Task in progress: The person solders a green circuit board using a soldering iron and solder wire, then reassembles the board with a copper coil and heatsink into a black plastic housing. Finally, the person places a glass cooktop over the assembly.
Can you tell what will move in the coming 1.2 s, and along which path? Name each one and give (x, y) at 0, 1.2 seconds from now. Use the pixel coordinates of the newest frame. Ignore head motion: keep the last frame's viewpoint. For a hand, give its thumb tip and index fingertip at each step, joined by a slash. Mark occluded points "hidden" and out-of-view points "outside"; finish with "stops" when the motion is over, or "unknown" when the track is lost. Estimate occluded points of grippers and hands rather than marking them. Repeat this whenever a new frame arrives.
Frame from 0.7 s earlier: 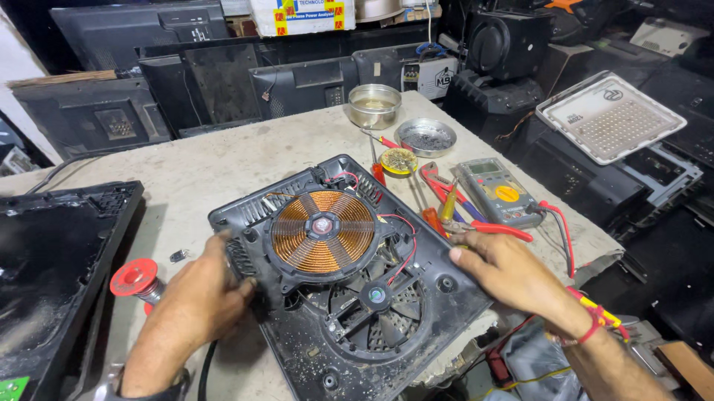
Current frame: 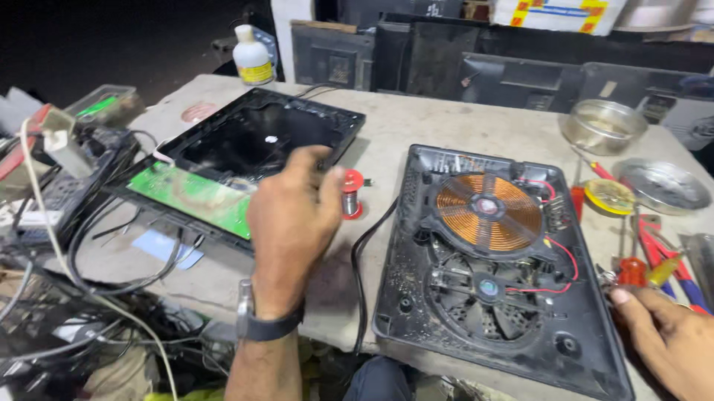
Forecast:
black glass cooktop cover with green control board: (245, 162) outside
left hand: (323, 184)/(309, 167) (188, 43)/outside
right hand: (619, 296)/(615, 291) (583, 117)/(580, 77)

